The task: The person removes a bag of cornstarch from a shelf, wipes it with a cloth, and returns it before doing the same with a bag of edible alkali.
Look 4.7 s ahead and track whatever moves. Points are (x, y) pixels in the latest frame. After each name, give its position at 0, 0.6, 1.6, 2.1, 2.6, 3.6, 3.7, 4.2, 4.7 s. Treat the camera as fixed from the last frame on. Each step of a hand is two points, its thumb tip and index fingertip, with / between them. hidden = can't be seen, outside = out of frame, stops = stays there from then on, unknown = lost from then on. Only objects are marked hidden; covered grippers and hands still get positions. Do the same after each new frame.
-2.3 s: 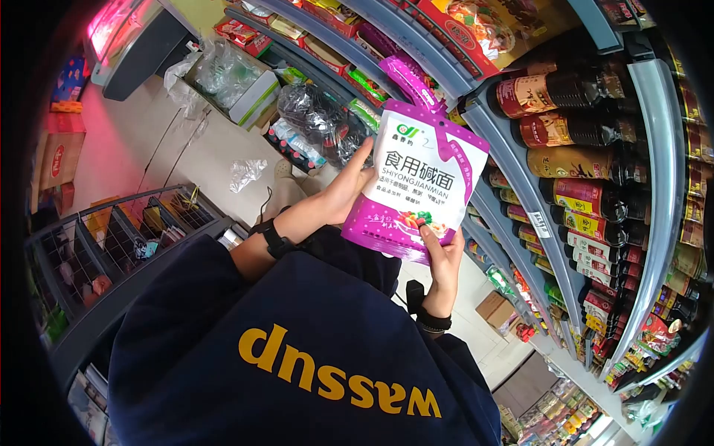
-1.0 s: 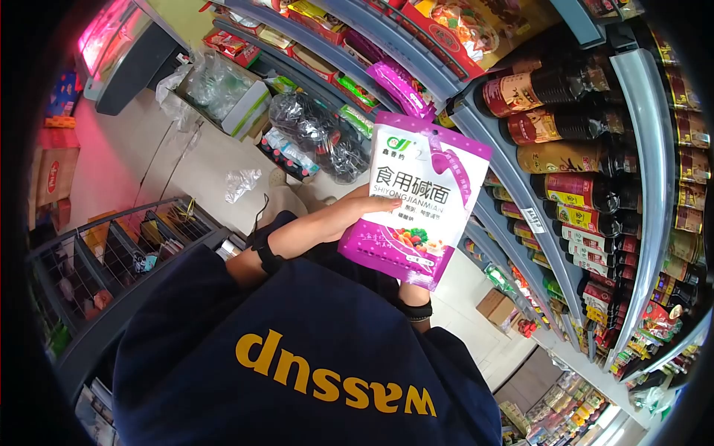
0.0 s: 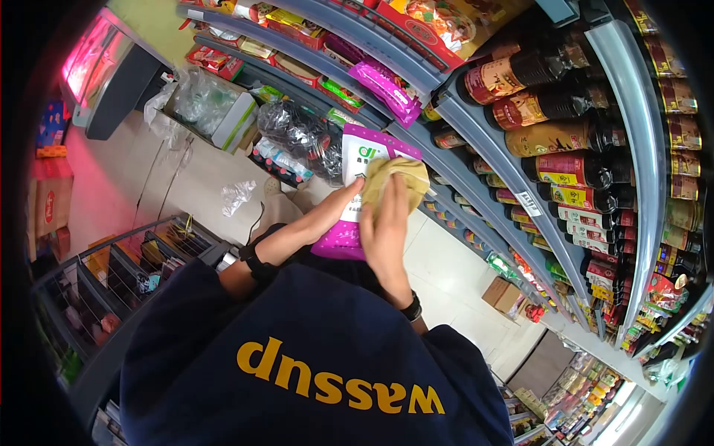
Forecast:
purple and white edible alkali bag: (363, 190) (343, 163) (370, 185) (386, 198) (351, 162) (369, 167) (361, 164) (341, 171) (356, 164)
yellow-tan cloth: (398, 183) (363, 165) (413, 199) (424, 205) (428, 224) (428, 197) (457, 200) (462, 162) (398, 182)
left hand: (358, 178)/(373, 182) (353, 189)/(356, 161) (363, 204)/(368, 184) (374, 221)/(382, 198) (339, 161)/(357, 151) (355, 176)/(370, 167) (339, 169)/(355, 162) (326, 175)/(341, 169) (354, 173)/(365, 165)
right hand: (368, 207)/(389, 180) (342, 198)/(362, 163) (410, 195)/(408, 181) (440, 194)/(426, 177) (428, 234)/(434, 211) (444, 193)/(440, 186) (480, 198)/(482, 190) (463, 164)/(487, 156) (398, 179)/(404, 157)

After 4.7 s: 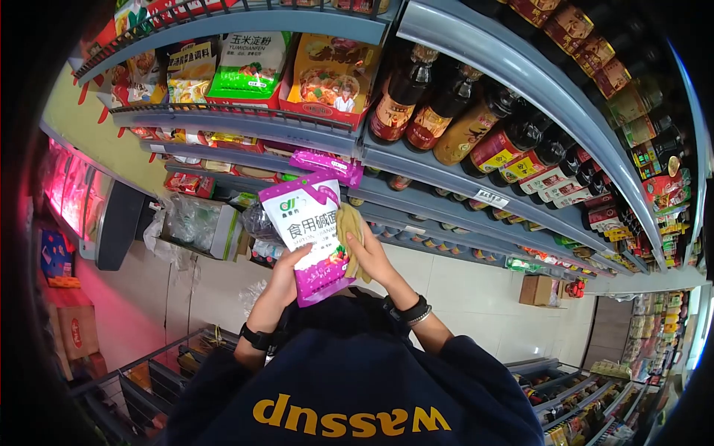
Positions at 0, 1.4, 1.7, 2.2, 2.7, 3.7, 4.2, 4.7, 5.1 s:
purple and white edible alkali bag: (310, 237) (319, 197) (311, 178) (314, 161) hidden hidden hidden hidden hidden
yellow-tan cloth: (351, 237) (354, 219) (354, 212) (342, 205) (346, 202) (217, 235) (216, 247) (218, 243) (217, 239)
left hand: (308, 245)/(318, 236) (292, 221)/(294, 208) (286, 183)/(290, 175) (297, 144)/(295, 136) (274, 169)/(275, 162) (209, 230)/(217, 223) (207, 244)/(213, 236) (212, 241)/(216, 234) (209, 238)/(214, 230)
right hand: (348, 235)/(350, 216) (349, 215)/(358, 201) (350, 206)/(359, 194) (347, 196)/(353, 191) (349, 189)/(360, 184) (247, 185)/(249, 180) (284, 153)/(288, 143) (271, 152)/(276, 146) (258, 164)/(263, 158)

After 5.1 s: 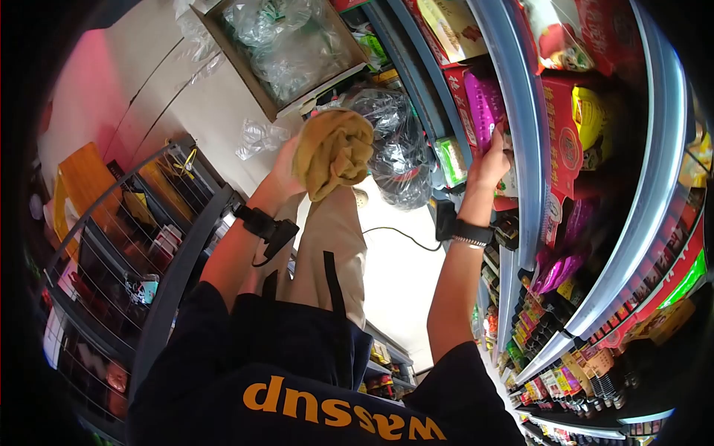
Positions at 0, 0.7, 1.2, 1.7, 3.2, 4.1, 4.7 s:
yellow-tan cloth: (334, 153) (364, 188) (388, 195) (396, 179) (533, 405) (475, 312) (426, 395)
purple and white edible alkali bag: (484, 109) (437, 176) (441, 195) (430, 214) (477, 374) (454, 378) (514, 382)
left hand: (320, 138)/(337, 124) (385, 189)/(389, 168) (407, 185)/(392, 171) (404, 186)/(402, 167) (554, 412)/(572, 382) (544, 270)/(536, 259) (531, 378)/(538, 361)
right hand: (502, 128)/(509, 123) (416, 215)/(422, 201) (418, 224)/(425, 216) (413, 253)/(419, 244) (449, 396)/(461, 388) (442, 404)/(457, 394) (488, 405)/(500, 385)

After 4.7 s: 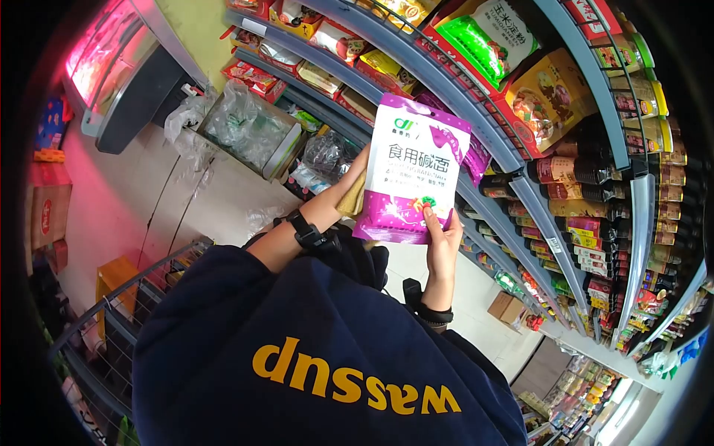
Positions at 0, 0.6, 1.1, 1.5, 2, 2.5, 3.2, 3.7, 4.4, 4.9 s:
yellow-tan cloth: (354, 196) (372, 195) (365, 201) (354, 203) (363, 168) (396, 182) (342, 182) (335, 198) stops
purple and white edible alkali bag: (413, 169) (438, 163) (433, 190) (410, 186) (415, 175) (410, 171) (423, 163) (449, 132) (454, 140) hidden
left hand: (382, 138)/(410, 147) (405, 182)/(409, 170) (398, 193)/(402, 178) (390, 192)/(394, 178) (381, 178)/(370, 156) (420, 217)/(428, 187) (343, 147)/(356, 155) (338, 167)/(348, 175) (344, 170)/(352, 175) (339, 175)/(348, 178)
right hand: (429, 208)/(433, 197) (448, 196)/(450, 192) (439, 220)/(441, 211) (421, 217)/(423, 206) (420, 211)/(424, 203) (402, 223)/(407, 207) (441, 187)/(439, 176) (475, 139)/(476, 134) (467, 137)/(486, 138) (406, 178)/(400, 168)

